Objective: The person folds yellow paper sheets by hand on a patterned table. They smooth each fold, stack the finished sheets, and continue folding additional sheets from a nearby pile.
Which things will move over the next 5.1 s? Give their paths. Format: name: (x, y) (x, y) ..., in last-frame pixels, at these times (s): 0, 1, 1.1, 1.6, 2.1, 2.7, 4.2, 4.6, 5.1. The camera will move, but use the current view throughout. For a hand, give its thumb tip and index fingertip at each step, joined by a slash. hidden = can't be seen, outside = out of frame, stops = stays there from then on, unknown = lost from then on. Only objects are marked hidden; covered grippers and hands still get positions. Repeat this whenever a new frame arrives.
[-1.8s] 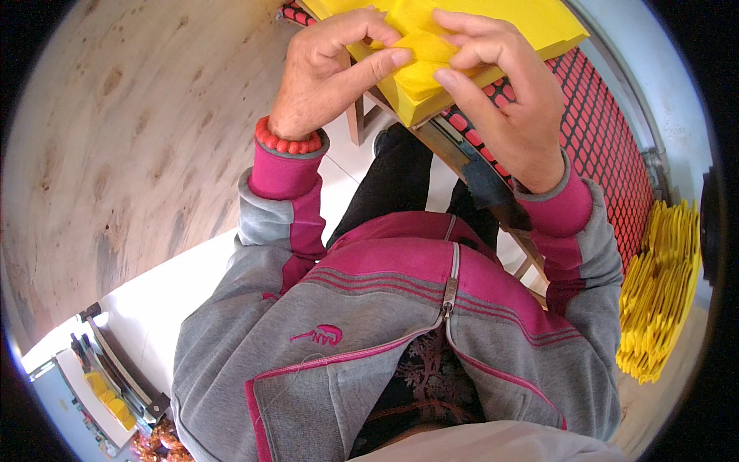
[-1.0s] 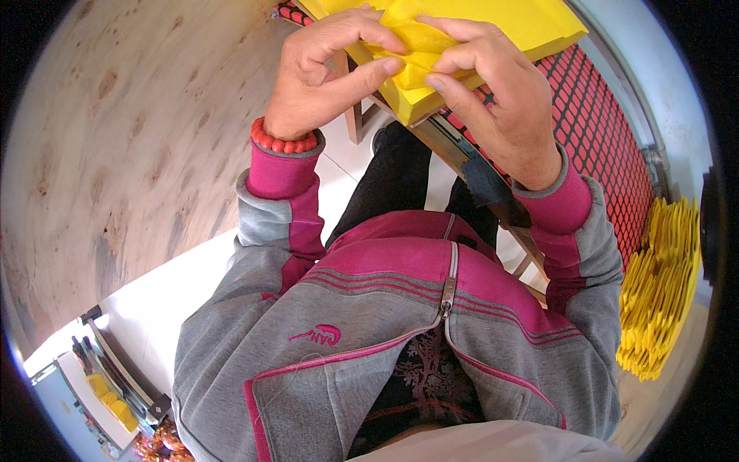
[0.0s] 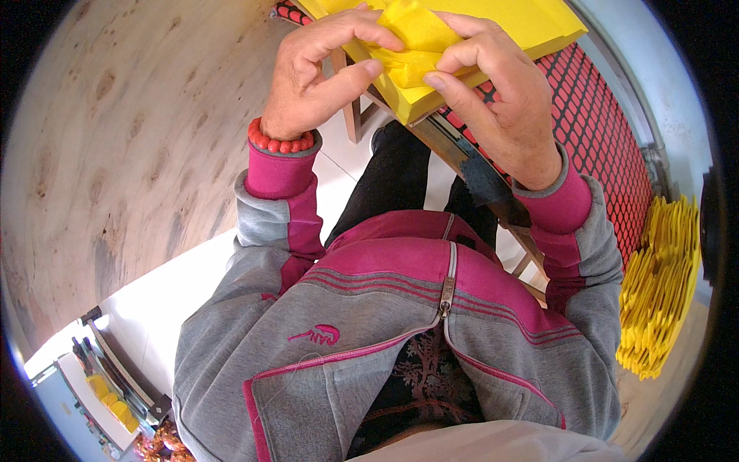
bunch of yellow paper sheets: (418, 21) (418, 21) (420, 22) (405, 69) (442, 28) (449, 22) (421, 23) stops
left hand: (355, 68)/(380, 45) (372, 62)/(377, 50) (370, 56)/(371, 34) (368, 25)/(359, 12) (360, 39)/(380, 41) (368, 42)/(397, 40) (377, 55)/(383, 45) (373, 45)/(372, 34) (367, 50)/(372, 38)
right hand: (433, 80)/(449, 68) (442, 74)/(452, 60) (449, 66)/(467, 53) (450, 206)/(452, 192) (493, 186)/(498, 175) (454, 106)/(456, 84) (444, 79)/(461, 65) (449, 79)/(463, 64) (450, 79)/(460, 68)

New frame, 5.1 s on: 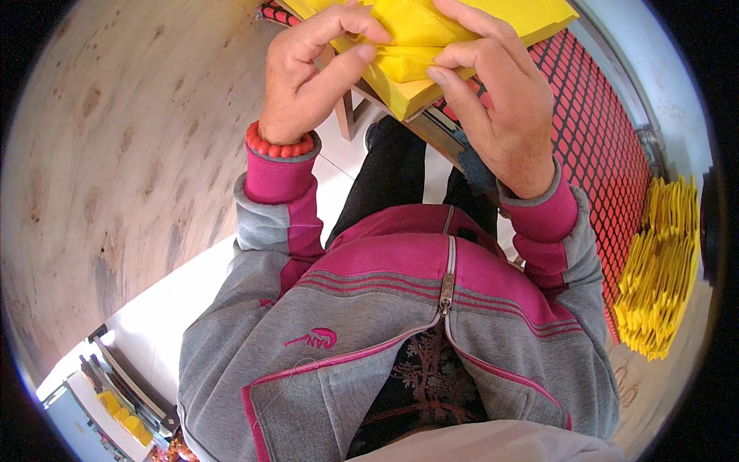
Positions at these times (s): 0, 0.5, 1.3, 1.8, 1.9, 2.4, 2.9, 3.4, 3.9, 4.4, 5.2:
bunch of yellow paper sheets: (413, 18) (417, 19) (438, 10) outside outside outside outside (567, 120) (578, 142) (561, 147) (567, 150)
left hand: (358, 47)/(361, 35) (355, 40)/(355, 29) (381, 52)/(362, 22) (374, 49)/(403, 21) (380, 50)/(406, 21) (341, 24)/(388, 2) outside (574, 213)/(581, 208) (586, 245)/(595, 233) (576, 128)/(584, 98) (573, 168)/(591, 139)
right hand: (445, 72)/(454, 60) (443, 72)/(450, 58) (493, 72)/(523, 56) (557, 129)/(576, 115) (564, 145)/(580, 131) (556, 166)/(564, 152) (578, 153)/(562, 139) (609, 138)/(591, 127) (611, 130)/(606, 129) (619, 127)/(609, 126) (617, 136)/(609, 133)

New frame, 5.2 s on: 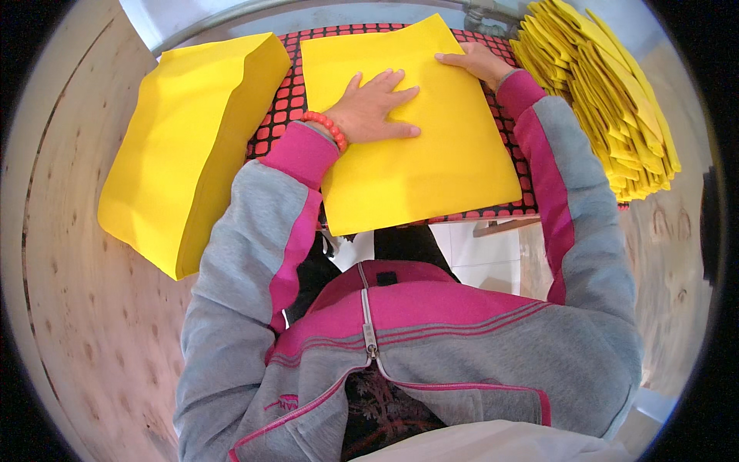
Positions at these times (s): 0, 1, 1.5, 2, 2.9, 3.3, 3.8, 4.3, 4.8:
bunch of yellow paper sheets: (404, 121) (409, 127) (416, 128) (413, 121) (423, 115) (424, 113) (432, 112) stops
left hand: (413, 135)/(412, 89) (394, 107)/(408, 91) (419, 148)/(428, 109) (399, 115)/(391, 80) (399, 119)/(390, 87) (405, 113)/(396, 84) (399, 110)/(386, 91) (394, 97)/(379, 82) (388, 100)/(374, 83)
right hand: (436, 55)/(435, 59) (463, 71)/(464, 86) (470, 88)/(480, 100) (452, 58)/(462, 61) (466, 62)/(469, 66) (466, 78)/(470, 70) (487, 75)/(494, 85) (478, 81)/(479, 73) (464, 52)/(463, 54)

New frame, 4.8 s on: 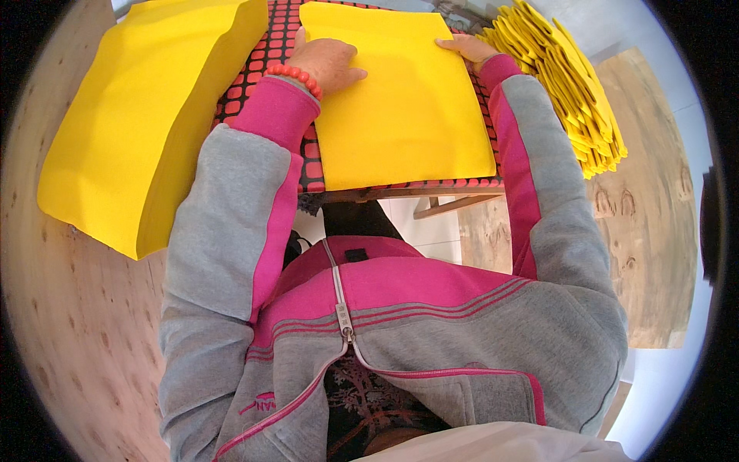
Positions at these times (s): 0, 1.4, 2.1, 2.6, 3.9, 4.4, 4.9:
bunch of yellow paper sheets: (395, 92) (399, 88) (403, 94) (399, 91) (367, 95) (387, 109) (403, 113)
left hand: (360, 75)/(344, 59) (359, 59)/(341, 39) (354, 60)/(337, 42) (353, 67)/(339, 47) (375, 112)/(356, 76) (399, 151)/(395, 144) (356, 160)/(355, 159)
right hand: (431, 40)/(427, 42) (441, 59)/(445, 52) (458, 42)/(454, 58) (443, 43)/(441, 48) (444, 72)/(440, 68) (467, 114)/(457, 107) (426, 208)/(434, 179)

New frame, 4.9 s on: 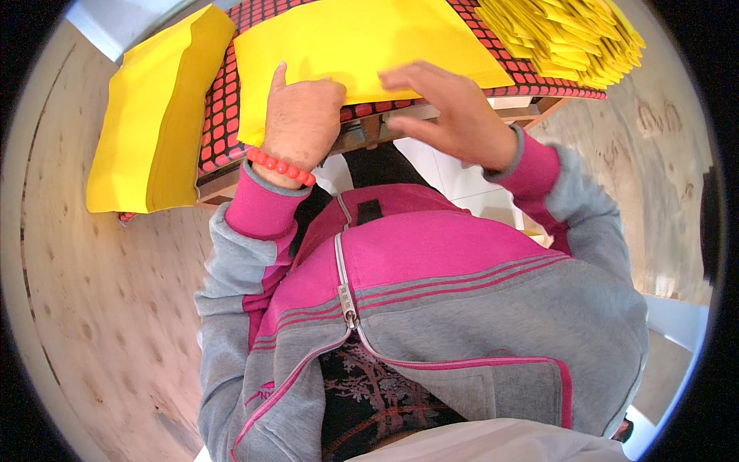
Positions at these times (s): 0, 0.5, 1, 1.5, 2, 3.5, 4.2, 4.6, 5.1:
bunch of yellow paper sheets: (358, 49) (350, 50) (347, 39) (344, 38) (341, 42) (342, 41) (349, 30) (350, 38) (340, 39)
left hand: (325, 102)/(329, 103) (267, 126)/(274, 108) (242, 83)/(245, 77) (240, 85)/(235, 93) (237, 86)/(232, 88) (356, 90)/(345, 49) (355, 90)/(343, 53) (354, 92)/(342, 53) (427, 92)/(406, 47)
right hand: (395, 125)/(397, 96) (474, 74)/(458, 57) (464, 31)/(455, 22) (450, 24)/(457, 19) (449, 22)/(454, 9) (450, 21)/(456, 9) (348, 99)/(355, 54) (431, 77)/(454, 42) (448, 75)/(466, 42)

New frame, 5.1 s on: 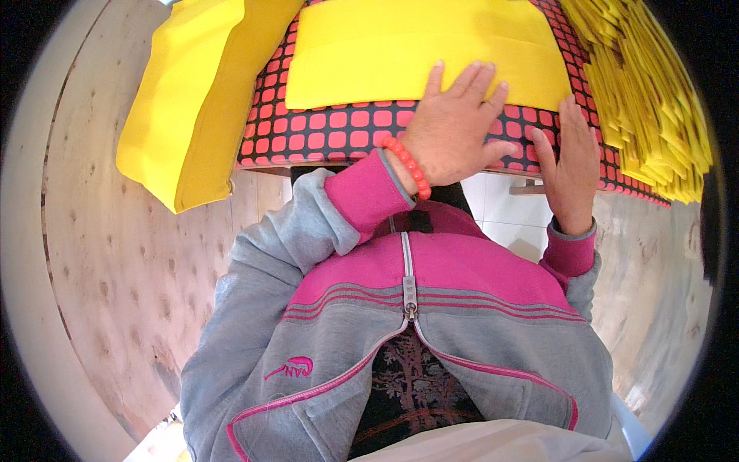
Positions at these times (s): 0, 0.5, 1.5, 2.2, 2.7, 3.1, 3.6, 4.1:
bunch of yellow paper sheets: (427, 49) (433, 54) (440, 45) (436, 35) (507, 74) (485, 89) (442, 111) (431, 156)
left hand: (505, 148)/(499, 87) (354, 147)/(327, 91) (364, 116)/(349, 65) (403, 81)/(434, 63) (416, 91)/(421, 73) (385, 149)/(413, 171) (402, 167)/(423, 149) (343, 168)/(371, 139)
right hand: (533, 132)/(564, 102) (531, 123)/(562, 98) (532, 124)/(564, 97) (541, 91)/(538, 71) (546, 186)/(552, 182) (494, 186)/(503, 186) (495, 241)/(499, 198) (491, 164)/(483, 141)

